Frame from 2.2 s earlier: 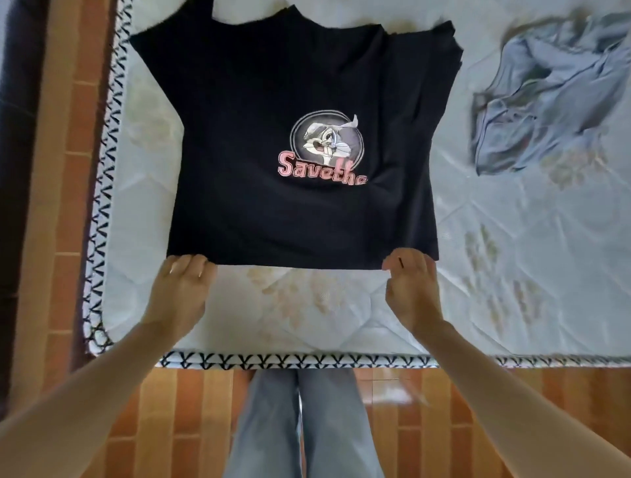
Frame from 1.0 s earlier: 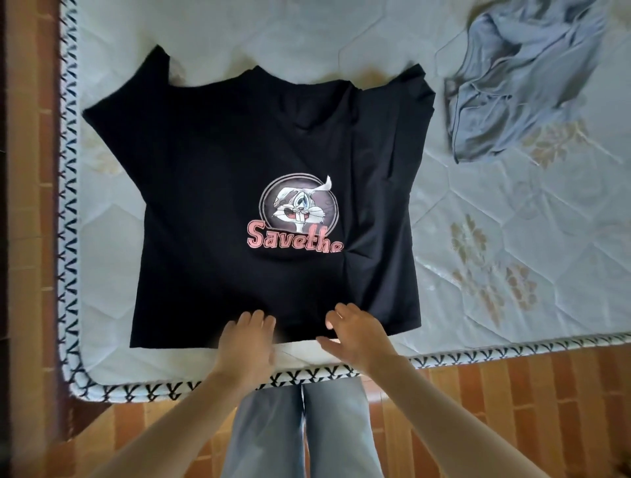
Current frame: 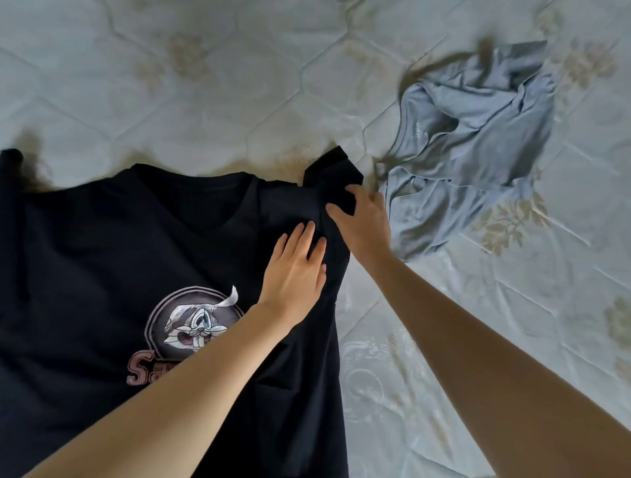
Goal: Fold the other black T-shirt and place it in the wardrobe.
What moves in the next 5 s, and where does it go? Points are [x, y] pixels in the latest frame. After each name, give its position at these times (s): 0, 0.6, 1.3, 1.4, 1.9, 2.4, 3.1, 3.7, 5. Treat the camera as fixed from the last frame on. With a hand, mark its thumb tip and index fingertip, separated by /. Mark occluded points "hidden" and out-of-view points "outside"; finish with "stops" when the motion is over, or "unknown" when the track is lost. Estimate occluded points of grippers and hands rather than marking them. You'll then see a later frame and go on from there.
black T-shirt with cartoon rabbit print: [168, 330] [182, 324] [204, 316] [211, 315] [251, 301] [256, 313] [256, 318] [221, 312] [204, 317]
left hand: [316, 267]/[313, 242] [361, 295]/[364, 261] [407, 333]/[418, 292] [424, 337]/[419, 293] [407, 273]/[454, 249] [443, 261]/[447, 264] [452, 245]/[450, 230] [398, 190]/[412, 176] [348, 269]/[353, 233]
right hand: [330, 202]/[348, 185] [412, 253]/[419, 268] [458, 311]/[454, 315] [458, 317]/[455, 319] [443, 340]/[452, 331] [437, 329]/[442, 336] [444, 330]/[442, 332] [425, 308]/[436, 325] [346, 323]/[360, 338]

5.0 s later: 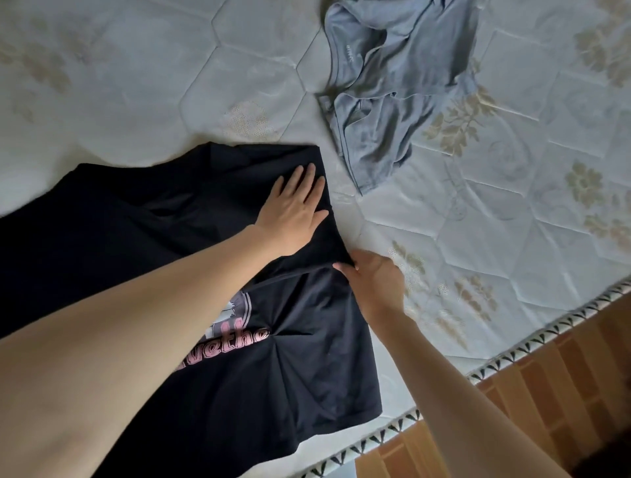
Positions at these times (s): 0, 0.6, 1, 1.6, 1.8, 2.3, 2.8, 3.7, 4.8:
black T-shirt with cartoon rabbit print: [202, 306] [202, 308] [202, 308] [202, 308] [202, 308] [202, 308] [183, 320] [147, 346] [197, 315]
left hand: [323, 209]/[318, 174] [317, 196]/[311, 166] [269, 188]/[266, 157] [259, 194]/[251, 159] [220, 211]/[216, 173] outside outside outside [97, 357]/[87, 339]
right hand: [337, 260]/[354, 269] [336, 246]/[340, 230] [293, 227]/[302, 195] [217, 322]/[223, 273] [218, 294]/[220, 274] [64, 252]/[94, 247] outside outside [79, 211]/[65, 211]

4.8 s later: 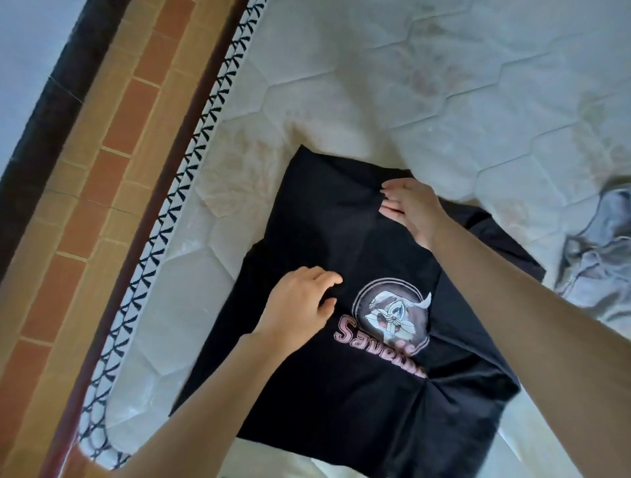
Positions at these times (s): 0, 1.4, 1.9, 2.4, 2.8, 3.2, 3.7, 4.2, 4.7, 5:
black T-shirt with cartoon rabbit print: [360, 310] [362, 309] [362, 309] [362, 309] [362, 309] [362, 309] [362, 309] [374, 310] [400, 301] [400, 278]
left hand: [330, 300]/[336, 283] [255, 233]/[244, 228] [325, 218]/[332, 189] [327, 184]/[325, 146] [309, 258]/[313, 224] [339, 422]/[339, 366] [294, 446]/[324, 406] [239, 428]/[274, 411] [260, 363]/[295, 363] [280, 272]/[309, 278]
right hand: [387, 195]/[380, 188] [328, 127]/[326, 123] [331, 219]/[344, 195] [334, 226]/[349, 201] [348, 234]/[360, 207] [360, 377]/[372, 342] [379, 473]/[385, 428] outside/[420, 470] [504, 427]/[495, 425] [543, 373]/[522, 359]

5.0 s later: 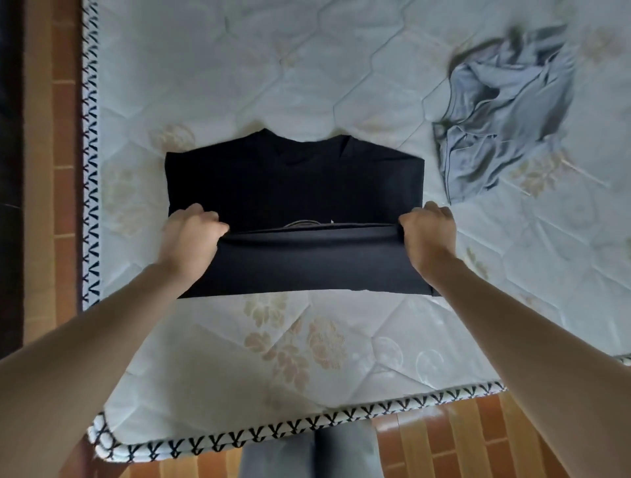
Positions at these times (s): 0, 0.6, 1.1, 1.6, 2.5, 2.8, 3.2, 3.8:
black T-shirt with cartoon rabbit print: [296, 219] [298, 205] [295, 202] [297, 201] [295, 195] [293, 197] [292, 194] [291, 188]
left hand: [180, 253]/[205, 248] [183, 175]/[199, 168] [187, 133]/[201, 141] [216, 131]/[206, 135] [259, 138]/[259, 130] [272, 141]/[271, 128] [269, 127]/[270, 130] [291, 186]/[298, 170]
right hand: [428, 237]/[411, 235] [420, 168]/[407, 173] [410, 139]/[401, 142] [401, 140]/[402, 144] [331, 136]/[333, 132] [328, 135]/[328, 132] [326, 133]/[329, 135] [310, 172]/[308, 159]

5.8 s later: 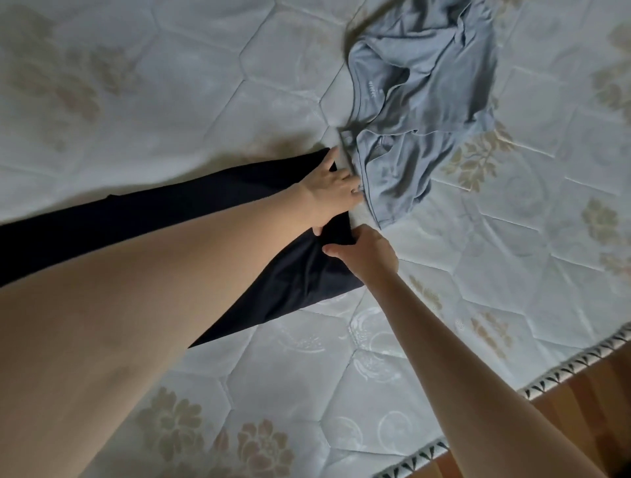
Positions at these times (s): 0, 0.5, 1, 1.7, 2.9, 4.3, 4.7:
black T-shirt with cartoon rabbit print: [197, 251] [202, 276] outside hidden [123, 341] [163, 287] [153, 287]
right hand: [326, 245]/[347, 239] [302, 231]/[320, 236] unknown

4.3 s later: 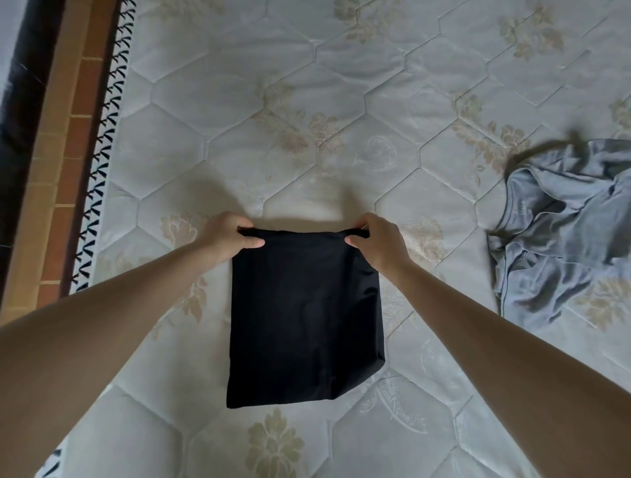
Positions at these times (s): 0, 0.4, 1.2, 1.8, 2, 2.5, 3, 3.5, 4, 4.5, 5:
left hand: [261, 241]/[253, 229] [263, 251]/[262, 227] [372, 313]/[364, 267] [300, 397]/[310, 358] [263, 376]/[297, 355] [313, 353]/[311, 319] [305, 328]/[300, 294] [286, 256]/[281, 227] [250, 309]/[233, 283] [274, 395]/[274, 393] [301, 368]/[295, 365]
right hand: [349, 236]/[355, 228] [372, 256]/[375, 260] [389, 366]/[420, 398] [379, 368]/[385, 379] [381, 375]/[404, 403] [323, 346]/[325, 317] [343, 328]/[349, 297] [334, 264]/[347, 232] [333, 263]/[330, 231] [293, 270]/[312, 252] [309, 276]/[312, 261]

